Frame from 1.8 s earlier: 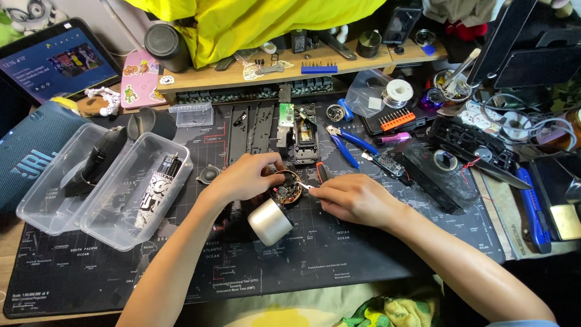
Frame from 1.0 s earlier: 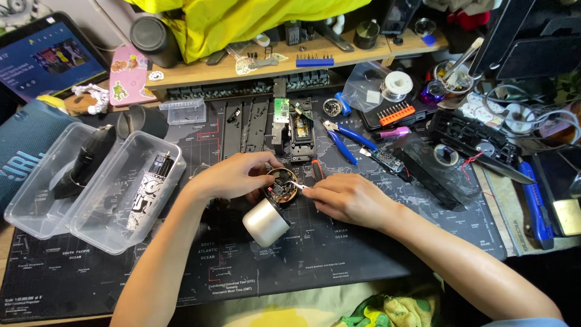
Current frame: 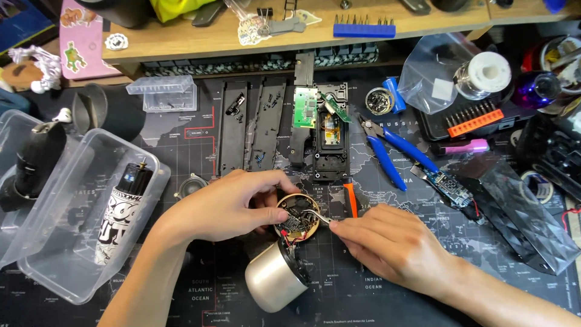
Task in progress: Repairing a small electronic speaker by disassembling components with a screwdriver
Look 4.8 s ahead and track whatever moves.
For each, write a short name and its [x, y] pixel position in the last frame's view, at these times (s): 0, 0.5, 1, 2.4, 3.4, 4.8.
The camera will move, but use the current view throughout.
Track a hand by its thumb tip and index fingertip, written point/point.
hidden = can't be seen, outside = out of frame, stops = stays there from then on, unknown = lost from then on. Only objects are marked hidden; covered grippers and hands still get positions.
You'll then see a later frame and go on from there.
metal tweezers: [324, 219] [328, 228] [326, 232] [327, 240] [386, 258] [386, 258]
black and orange screwdriver: [350, 202] [350, 202] [350, 202] [350, 202] [350, 202] [348, 219]
left hand: [285, 216]/[292, 204] [286, 215]/[293, 206] [286, 212]/[294, 202] [287, 218]/[296, 198] [303, 211]/[300, 195] [302, 213]/[296, 200]
right hand: [346, 242]/[334, 227] [348, 248]/[337, 234] [346, 248]/[334, 234] [347, 236]/[336, 237] [339, 235]/[367, 210] [340, 230]/[343, 221]

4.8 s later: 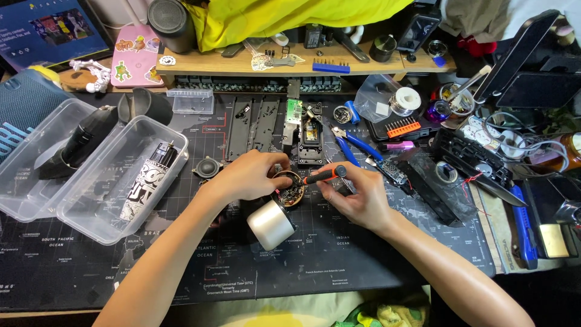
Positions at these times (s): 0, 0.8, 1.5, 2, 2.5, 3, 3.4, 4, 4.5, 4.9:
black and orange screwdriver: [322, 175] [305, 179] [292, 170] [295, 169] [298, 168] [300, 168] [296, 166] [298, 167] [293, 172] hidden
right hand: [317, 182]/[319, 174] [309, 187]/[304, 165] [297, 168]/[295, 166] [306, 173]/[292, 167] [302, 165]/[293, 156] [308, 166]/[287, 155] [303, 162]/[282, 145] [302, 166]/[277, 139] [303, 170]/[273, 143] [300, 167]/[276, 139]

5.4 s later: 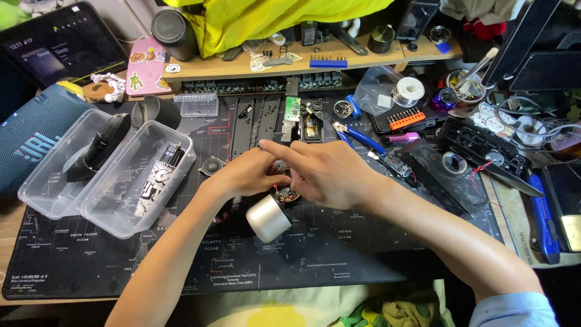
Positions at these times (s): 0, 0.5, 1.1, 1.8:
right hand: [295, 171]/[262, 135] [293, 175]/[264, 146] [286, 177]/[274, 166] [300, 144]/[285, 124]

